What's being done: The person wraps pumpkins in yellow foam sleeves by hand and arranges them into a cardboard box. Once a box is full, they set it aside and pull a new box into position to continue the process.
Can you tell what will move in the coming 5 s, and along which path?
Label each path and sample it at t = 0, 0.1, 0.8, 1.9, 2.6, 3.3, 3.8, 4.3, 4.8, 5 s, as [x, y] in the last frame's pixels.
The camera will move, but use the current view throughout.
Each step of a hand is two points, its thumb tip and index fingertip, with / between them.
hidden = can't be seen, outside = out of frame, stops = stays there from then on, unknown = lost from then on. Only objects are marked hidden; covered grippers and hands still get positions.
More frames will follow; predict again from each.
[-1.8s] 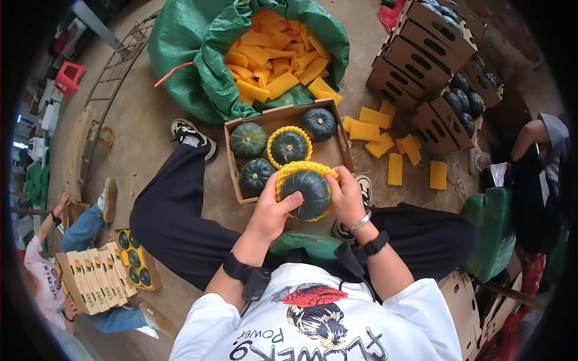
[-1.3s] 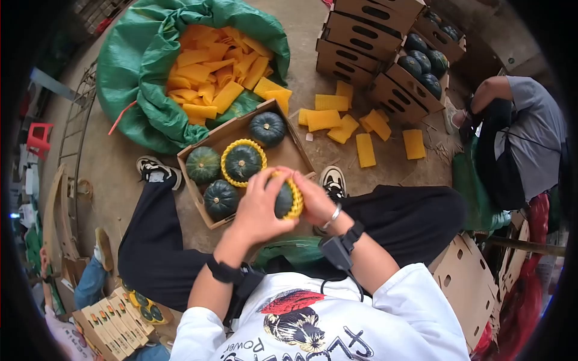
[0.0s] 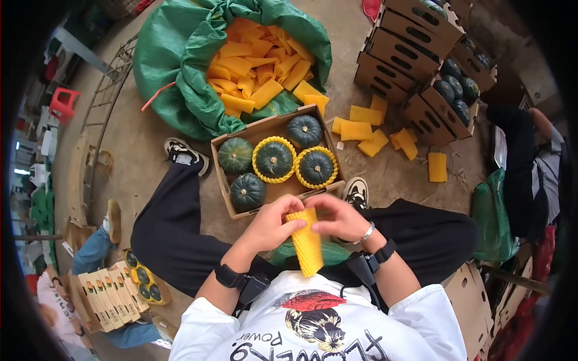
dark green pumpkin: [304, 132] [304, 132] [304, 132] [294, 215] [293, 203] [308, 126] [304, 133] stops
yellow foam net sleeve: [306, 240] [306, 240] [289, 199] [275, 190] [294, 203] [310, 123] [304, 133] stops
yellow foam net sleeve: [356, 131] [356, 131] [356, 131] [356, 131] [356, 131] [356, 131] [357, 129] [297, 193] [247, 198] [221, 196]
left hand: [304, 223]/[304, 209] [302, 222]/[300, 207] [266, 189]/[264, 180] [281, 226]/[282, 185] [281, 205]/[277, 183] [322, 134]/[314, 110] [317, 156]/[319, 142] [288, 197]/[279, 157] [229, 198]/[222, 191] [218, 196]/[224, 187]
right hand: [312, 227]/[311, 209] [308, 230]/[306, 208] [307, 198]/[306, 191] [301, 180]/[294, 188] [321, 176]/[304, 172] [306, 165]/[314, 163] [350, 132]/[346, 121] [306, 188]/[297, 172] [274, 192]/[275, 185] [245, 188]/[239, 179]

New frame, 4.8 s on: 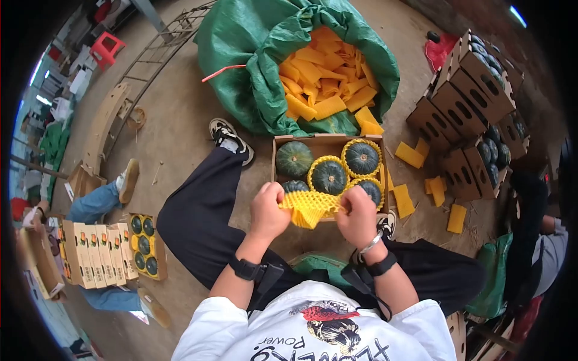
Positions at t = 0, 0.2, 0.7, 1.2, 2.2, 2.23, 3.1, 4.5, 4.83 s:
green pumpkin: [294, 159] [294, 159] [286, 175] [317, 209] [299, 157] stops
dark green pumpkin: [294, 189] [294, 189] [294, 189] [294, 189] [294, 189] [294, 189] [294, 189] [304, 197] [319, 202]
yellow foam net sleeve: [310, 206] [288, 197] [259, 167] [312, 189] [304, 153] [305, 152] [296, 159] stops
yellow foam net sleeve: [387, 175] [387, 175] [387, 175] [387, 175] [387, 175] [387, 175] [405, 151] [287, 162] [302, 190]
left hand: [286, 200]/[281, 191] [285, 196]/[290, 189] [279, 181]/[270, 162] [309, 222]/[317, 196] [308, 173]/[311, 145] [308, 173]/[311, 145] [320, 180]/[316, 155] [280, 163]/[285, 155] [325, 221]/[313, 189]
right hand: [339, 207]/[344, 202] [304, 195]/[301, 184] [306, 155]/[291, 148] [344, 183]/[340, 183] [315, 178]/[322, 166] [315, 177]/[323, 163] [412, 150]/[420, 127] [321, 186]/[303, 174] [350, 191]/[344, 180]

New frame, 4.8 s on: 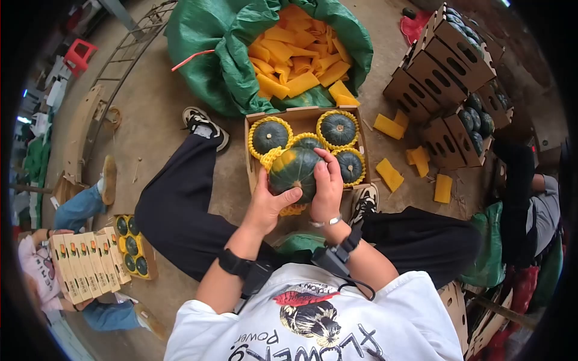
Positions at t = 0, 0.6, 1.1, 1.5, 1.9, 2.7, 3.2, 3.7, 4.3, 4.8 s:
dark green pumpkin: [294, 174] [314, 194] [299, 206] [283, 195] [292, 208] [278, 176] [280, 173] [277, 175] [270, 175] [270, 175]
yellow foam net sleeve: [274, 161] [263, 185] [300, 182] [285, 199] [300, 208] [285, 177] [287, 174] [282, 176] [271, 174] [271, 174]
yellow foam net sleeve: [390, 174] [390, 174] [390, 174] [390, 174] [390, 174] [390, 174] [390, 174] [380, 169] [309, 233] [318, 194]
left hand: [302, 192]/[287, 161] [294, 229]/[280, 186] [294, 210]/[293, 182] [281, 199]/[267, 175] [301, 227]/[287, 177] [283, 194]/[284, 160] [293, 187]/[287, 155] [285, 178]/[284, 157] [320, 211]/[315, 205] [321, 191]/[317, 175]
right hand: [326, 159]/[319, 149] [328, 194]/[315, 173] [322, 179]/[320, 176] [316, 202]/[314, 175] [311, 181]/[287, 181] [287, 149]/[271, 127] [326, 144]/[321, 132] [386, 170]/[387, 164] [320, 227]/[315, 221] [327, 188]/[329, 177]

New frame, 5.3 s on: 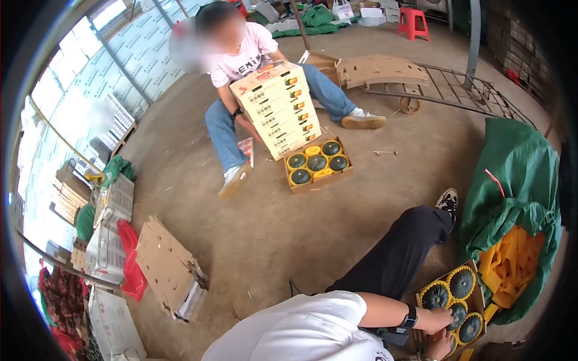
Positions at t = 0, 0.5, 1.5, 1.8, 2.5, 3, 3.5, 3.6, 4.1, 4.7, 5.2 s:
cardboard produce box: [452, 307] [452, 307] [452, 307] [452, 307] [452, 307] [452, 307] [452, 307] [452, 307] [452, 307] [437, 317] [439, 311]
dark green pumpkin: [470, 329] [470, 329] [470, 329] [470, 329] [470, 329] [470, 329] [470, 329] [470, 329] [470, 329] [470, 329] [449, 333]
yellow foam net sleeve: [470, 329] [470, 329] [470, 329] [470, 329] [470, 329] [470, 329] [470, 329] [470, 329] [470, 329] [470, 329] [450, 333]
yellow foam net sleeve: hidden hidden hidden [477, 337] [426, 330] [476, 300] [464, 305] stops
left hand: [434, 331]/[440, 324] [431, 332]/[429, 330] unknown
right hand: [433, 333]/[445, 328] outside unknown

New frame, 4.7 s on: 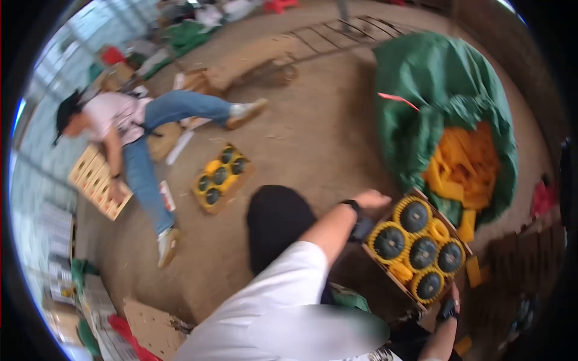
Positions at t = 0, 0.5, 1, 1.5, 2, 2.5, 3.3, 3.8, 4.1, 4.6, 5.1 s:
cardboard produce box: [418, 251] [414, 247] [332, 177] [244, 139] stops
cardboard produce box: [518, 317] [518, 317] [518, 317] [518, 317] [518, 317] [527, 316] [487, 305] [411, 255] [448, 240] stops
dark green pumpkin: [428, 285] [429, 277] [355, 193] [261, 151] hidden hidden hidden hidden hidden hidden hidden
dark green pumpkin: [450, 256] [450, 250] [365, 164] [266, 126] hidden hidden hidden hidden hidden hidden hidden
green pumpkin: [414, 217] [413, 209] [310, 146] [232, 121] hidden hidden hidden hidden hidden hidden hidden
dark green pumpkin: [389, 243] [386, 237] [295, 175] [224, 141] hidden hidden hidden hidden hidden hidden hidden
green pumpkin in yellow sleeve: [422, 253] [421, 246] [331, 170] [244, 135] hidden hidden hidden hidden hidden hidden hidden
yellow foam net sleeve: [428, 285] [431, 274] [355, 192] [261, 151] hidden hidden hidden hidden hidden hidden hidden
yellow foam net sleeve: [450, 256] [449, 253] [365, 166] [266, 126] hidden hidden hidden hidden hidden hidden hidden
yellow foam net sleeve: [414, 217] [414, 208] [310, 145] [232, 121] hidden hidden hidden hidden hidden hidden hidden
yellow foam net sleeve: [389, 243] [385, 238] [295, 176] [224, 141] hidden hidden hidden hidden hidden hidden hidden
yellow foam net sleeve: [400, 272] [400, 265] [319, 195] [239, 152] hidden hidden hidden hidden hidden hidden hidden
yellow foam net sleeve: [438, 230] [436, 229] [341, 151] [249, 118] hidden hidden hidden hidden hidden hidden hidden
bunch of yellow foam sleeves: hidden hidden hidden hidden hidden hidden [464, 169] [464, 169] [464, 162] [459, 164] [501, 265]
dark green pumpkin: hidden hidden hidden hidden hidden hidden [480, 316] [379, 257] [383, 256] [389, 255] [389, 255]
left hand: [389, 200]/[383, 201] [403, 192]/[408, 212] [293, 141]/[305, 154] [239, 172]/[241, 149] [279, 54]/[293, 58] [491, 292]/[487, 290] [468, 284]/[470, 281] [410, 210]/[409, 191] [450, 126]/[444, 117] [468, 165]/[464, 163] [483, 289]/[480, 291]
right hand: [451, 275]/[443, 273] [450, 268]/[441, 267] [382, 177]/[372, 186] [303, 141]/[312, 141] [507, 265]/[505, 270] [513, 340]/[511, 341] [497, 327]/[495, 331] [437, 265]/[438, 268] [485, 191]/[489, 189] [472, 159]/[477, 157] [516, 253]/[521, 235]

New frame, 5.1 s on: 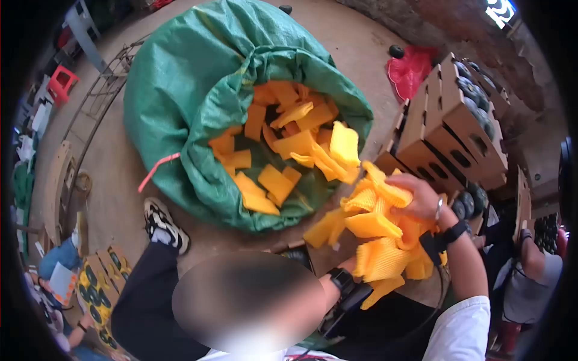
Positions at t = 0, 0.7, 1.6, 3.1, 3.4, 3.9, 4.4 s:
cardboard produce box: [296, 255] [270, 275] [281, 271] stops
bunch of yellow foam sleeves: [384, 226] [372, 268] stops
yellow foam net sleeve: hidden [351, 325] [258, 274] [273, 305] [266, 280] [256, 277] [256, 277]
dark green pumpkin: [253, 299] [253, 299] [253, 299] [270, 307] [261, 281] [256, 279] [256, 279]
yellow foam net sleeve: hidden hidden hidden [347, 262] [347, 262] [338, 256] [329, 268]
left hand: [384, 250]/[383, 249] [228, 281]/[228, 285] [223, 275]/[217, 264] [275, 325]/[258, 292] [267, 299]/[264, 274] [255, 285]/[250, 270] [278, 317]/[262, 288]
right hand: [394, 211]/[389, 182] [358, 327]/[364, 306] [289, 290]/[288, 284] [288, 290]/[269, 291] [310, 265]/[306, 256] [343, 258]/[341, 242] [338, 263]/[336, 240]

